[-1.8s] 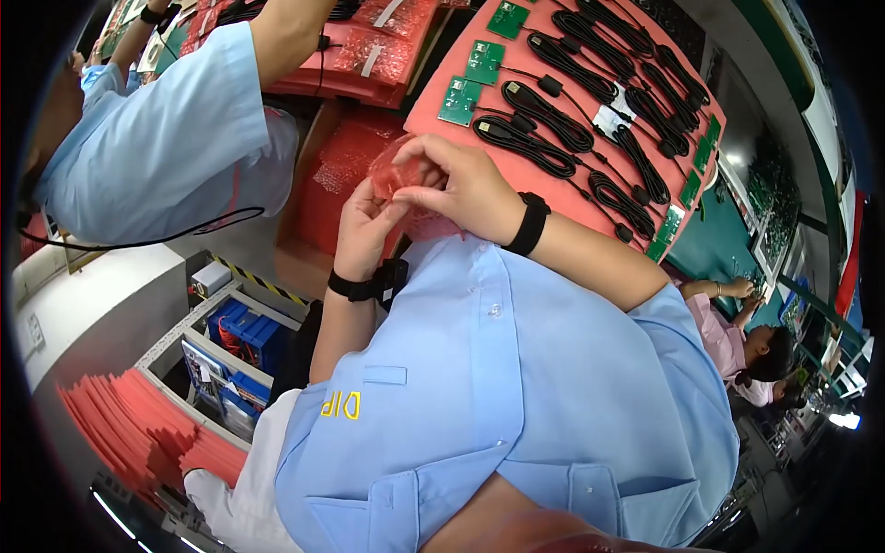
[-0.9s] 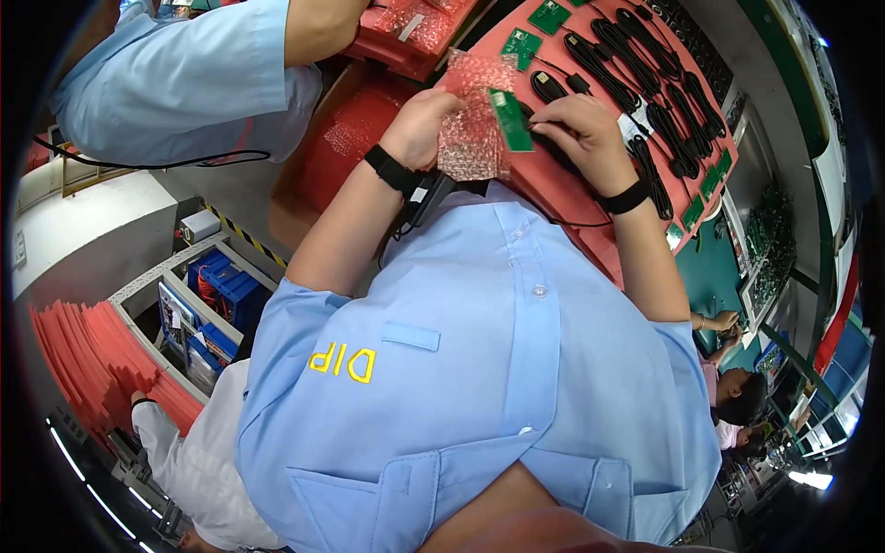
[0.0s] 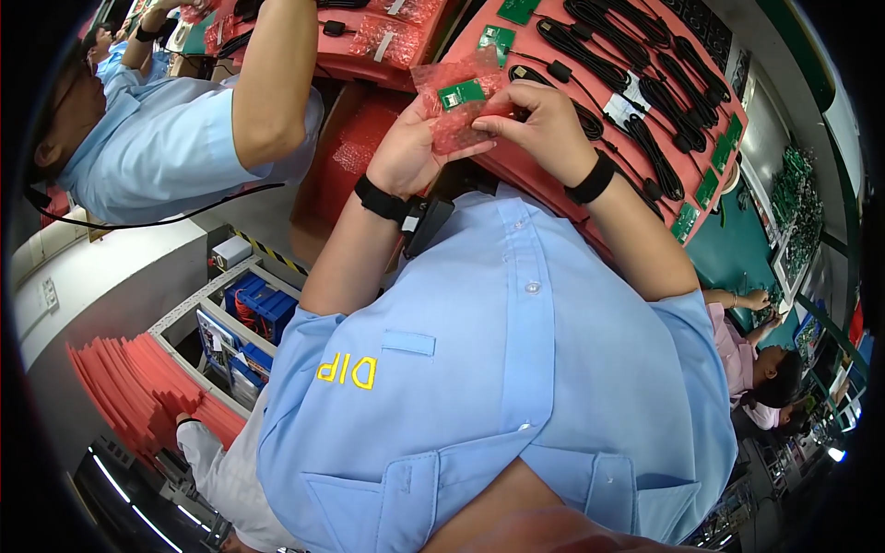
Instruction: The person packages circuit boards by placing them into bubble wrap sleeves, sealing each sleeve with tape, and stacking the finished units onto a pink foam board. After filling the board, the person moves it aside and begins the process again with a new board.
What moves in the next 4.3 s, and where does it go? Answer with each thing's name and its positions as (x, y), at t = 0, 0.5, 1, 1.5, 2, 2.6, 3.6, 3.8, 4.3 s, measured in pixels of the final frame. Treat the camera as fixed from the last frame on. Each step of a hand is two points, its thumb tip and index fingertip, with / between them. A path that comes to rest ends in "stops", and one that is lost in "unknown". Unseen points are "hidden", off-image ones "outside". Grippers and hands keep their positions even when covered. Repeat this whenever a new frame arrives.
green circuit board with black cable: (462, 105) (478, 133) (486, 142) (456, 118) (437, 120) (493, 112) (474, 120) (471, 116) (474, 113)
pink bubble wrap sleeve: (460, 101) (470, 130) (479, 138) (445, 112) (422, 116) (481, 109) (476, 127) (474, 120) (477, 115)
strip of white tape: hidden hidden hidden hidden (713, 212) (682, 217) (487, 135) (482, 127) (481, 138)
left hand: (456, 109)/(474, 89) (462, 123)/(474, 102) (468, 109)/(485, 106) (435, 97)/(441, 89) (411, 105)/(418, 97) (476, 107)/(479, 93) (476, 130)/(490, 112) stops
right hand: (491, 138)/(485, 95) (496, 120)/(481, 93) (509, 127)/(488, 116) (762, 233)/(758, 230) (715, 217)/(707, 214) (683, 208)/(694, 165) (502, 106)/(504, 55) (508, 119)/(501, 84) (497, 126)/(503, 114)

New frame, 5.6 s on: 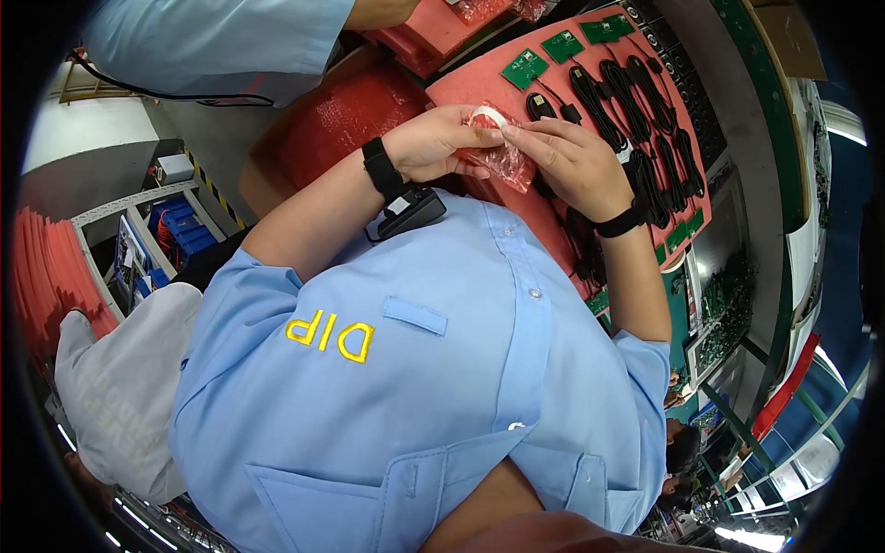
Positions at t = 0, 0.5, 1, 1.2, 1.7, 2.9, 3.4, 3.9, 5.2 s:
green circuit board with black cable: (499, 152) (499, 124) (495, 124) (495, 122) (500, 125) (500, 129) (489, 131) stops
green circuit board with black cable: (524, 69) (524, 69) (524, 69) (524, 69) (524, 69) (524, 69) (524, 69) (547, 66) (523, 108)
pink bubble wrap sleeve: (499, 152) (499, 122) (492, 122) (494, 120) (498, 122) (454, 111) (451, 104) stops
pink bubble wrap sleeve: hidden hidden hidden hidden hidden hidden hidden (445, 76) (525, 93)
strip of white tape: (488, 116) (575, 139) (503, 137) (508, 138) (509, 132) (485, 123) stops
left hand: (500, 127)/(512, 129) (498, 110)/(500, 112) (500, 115)/(504, 114) (502, 129)/(503, 118) (501, 141)/(503, 124) (369, 129)/(363, 126) (320, 151)/(318, 147) (427, 46)/(438, 47) (521, 93)/(539, 77)
right hand: (544, 153)/(511, 126) (576, 151)/(579, 113) (512, 127)/(527, 115) (510, 128)/(527, 115) (521, 118)/(518, 119) (509, 97)/(513, 87) (545, 78)/(552, 74) (567, 87)/(573, 84) (549, 108)/(566, 83)

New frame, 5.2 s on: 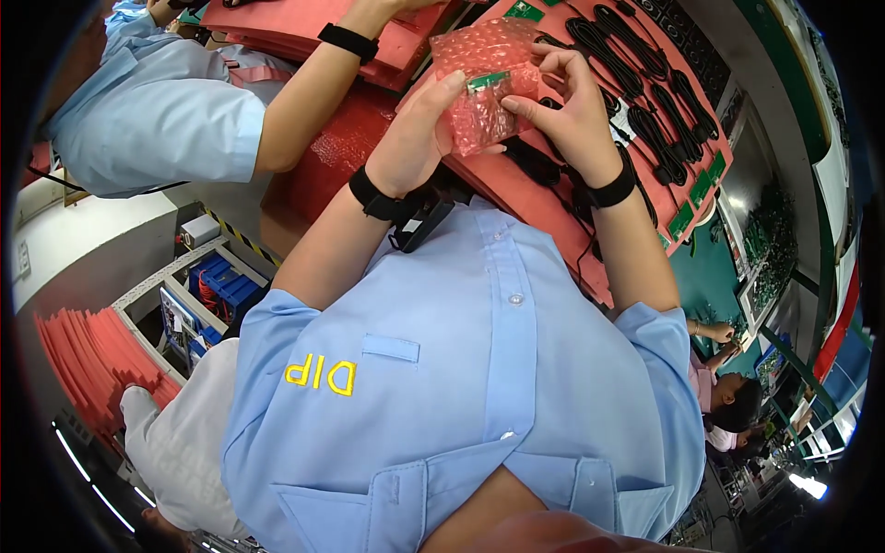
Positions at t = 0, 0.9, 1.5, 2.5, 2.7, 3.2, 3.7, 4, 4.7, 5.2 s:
green circuit board with black cable: (487, 102) (460, 106) (430, 93) (487, 106) (475, 113) (480, 114) (480, 76) stops
pink bubble wrap sleeve: (484, 86) (461, 104) (435, 92) (487, 102) (475, 111) (480, 111) (480, 76) stops
pink bubble wrap sleeve: hidden hidden hidden hidden hidden hidden hidden hidden (431, 140) (424, 79)
strip of white tape: hidden hidden (680, 228) (500, 127) (489, 116) (494, 119) (476, 76) stops
left hand: (472, 93)/(490, 66) (469, 101)/(472, 89) (430, 86)/(436, 76) (482, 125)/(491, 99) (468, 124)/(476, 100) (480, 126)/(486, 113) (364, 140)/(358, 133) (391, 147)/(384, 144) (412, 151)/(427, 119) (434, 91)/(443, 65)
right hand: (514, 95)/(523, 62) (711, 208)/(711, 198) (681, 237)/(671, 233) (505, 133)/(545, 82) (501, 134)/(528, 86) (494, 145)/(473, 85) (497, 89)/(498, 43) (507, 84)/(506, 53) (444, 119)/(447, 112) (534, 33)/(547, 35)

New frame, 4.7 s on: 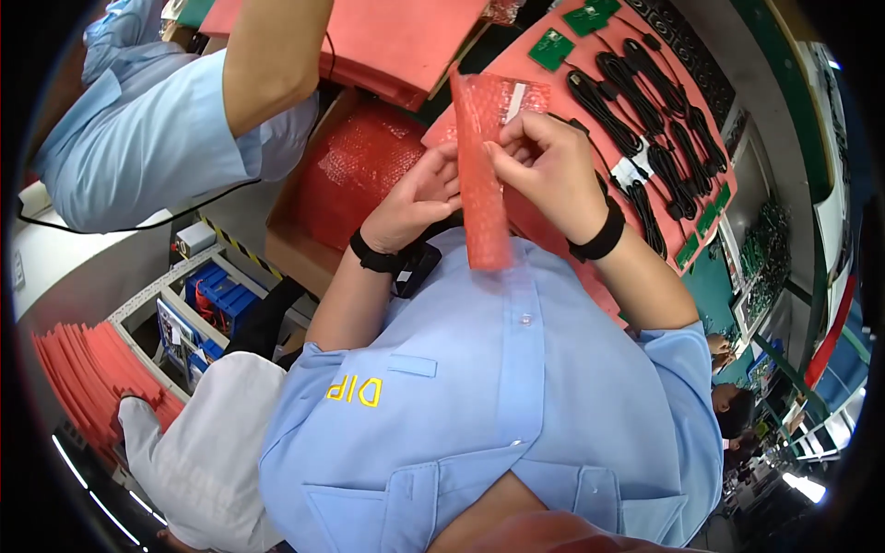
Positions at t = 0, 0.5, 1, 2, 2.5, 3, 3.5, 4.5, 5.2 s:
green circuit board with black cable: (550, 50) (550, 51) (555, 110) (536, 119) (549, 129) (542, 142) (509, 104) (533, 117) (542, 133)
pink bubble wrap sleeve: (480, 173) (464, 107) (538, 102) (527, 120) (544, 122) (532, 134) (511, 102) (529, 113) (539, 130)
strip of white tape: hidden hidden hidden hidden hidden hidden (691, 245) hidden (555, 135)
left hand: (462, 185)/(474, 149) (485, 121)/(491, 91) (531, 112)/(549, 92) (543, 117)/(555, 105) (558, 137)/(569, 102) (565, 124)/(570, 120) (520, 99)/(521, 88) (551, 134)/(556, 114) (548, 138)/(561, 126)
right hand: (495, 153)/(496, 144) (571, 60)/(581, 62) (597, 124)/(601, 116) (587, 152)/(586, 139) (585, 99)/(591, 80) (599, 156)/(585, 142) (699, 253)/(692, 256) (719, 251)/(722, 230) (574, 167)/(577, 108)

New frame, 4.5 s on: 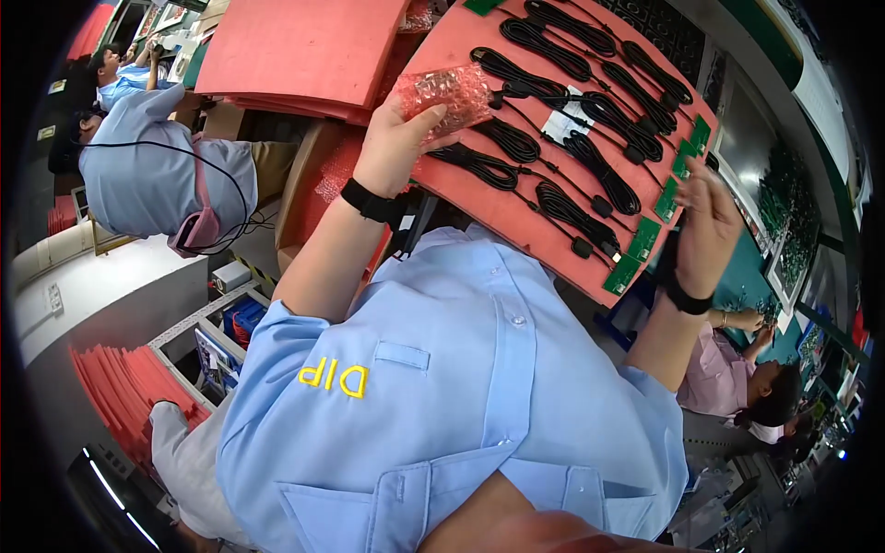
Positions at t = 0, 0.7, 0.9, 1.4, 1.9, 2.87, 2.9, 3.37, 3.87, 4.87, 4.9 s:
green circuit board with black cable: (445, 102) (466, 116) (492, 118) (479, 101) (479, 101) (479, 101) (479, 101) hidden hidden hidden hidden
green circuit board with black cable: (481, 4) (481, 4) (481, 4) (481, 4) (481, 4) (507, 8) (508, 7) (500, 31) (508, 46) (471, 181) (474, 188)
pink bubble wrap sleeve: (444, 101) (464, 115) (492, 118) (479, 101) (479, 101) (479, 101) (479, 101) hidden hidden hidden hidden
pink bubble wrap sleeve: hidden hidden hidden hidden (329, 173) (415, 67) (415, 68) (472, 81) (492, 109) (468, 198) (470, 191)
strip of white tape: hidden (473, 113) (494, 113) (468, 96) (468, 96) (468, 96) (468, 96) hidden hidden hidden hidden
left hand: (442, 107)/(450, 89) (444, 112)/(458, 99) (460, 123)/(470, 109) (361, 179)/(356, 175) (339, 182)/(343, 184) (399, 72)/(410, 58) (401, 72)/(412, 58) (455, 60)/(478, 50) (470, 103)/(490, 87) (464, 186)/(482, 152) (466, 194)/(484, 156)
right hand: (689, 178)/(687, 154) (477, 131)/(448, 74) (477, 139)/(446, 86) (472, 89)/(462, 54) (433, 130)/(427, 114) (521, 17)/(536, 17) (522, 17)/(536, 17) (527, 46)/(531, 41) (534, 72)/(538, 65) (513, 252)/(512, 232) (510, 252)/(509, 231)

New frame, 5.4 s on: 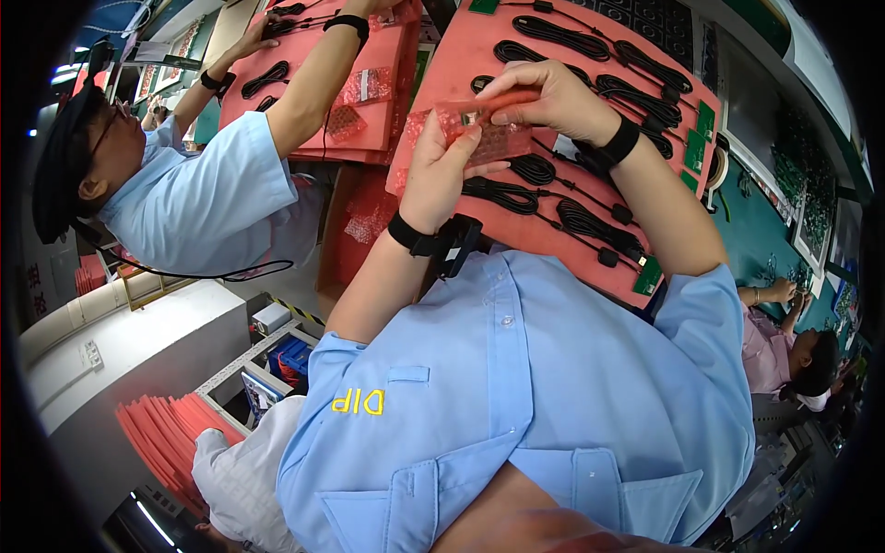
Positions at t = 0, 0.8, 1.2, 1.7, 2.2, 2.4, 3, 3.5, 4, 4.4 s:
green circuit board with black cable: (480, 133) (471, 136) (461, 126) (434, 123) (467, 115) (472, 124) (500, 122) (497, 125) (494, 64) (478, 69)
pink bubble wrap sleeve: (477, 130) (467, 133) (456, 124) (431, 122) (467, 114) (472, 123) (499, 120) (496, 124) (491, 63) (477, 69)
strip of white tape: hidden hidden (709, 187) (685, 209) (713, 163) (580, 154) (504, 123) (510, 123) (492, 63) (478, 68)
left hand: (472, 131)/(471, 99) (467, 123)/(474, 115) (458, 121)/(466, 115) (433, 117)/(444, 119) (462, 110)/(462, 104) (473, 120)/(478, 105) (493, 135)/(504, 120) (503, 137)/(507, 124) (345, 179)/(329, 167) (401, 223)/(394, 218)
right hand: (500, 120)/(485, 100) (698, 148)/(696, 132) (710, 193)/(704, 198) (692, 217)/(693, 218) (717, 182)/(715, 160) (620, 170)/(638, 101) (520, 135)/(545, 84) (514, 140)/(499, 101) (517, 57)/(508, 35) (526, 58)/(516, 35)

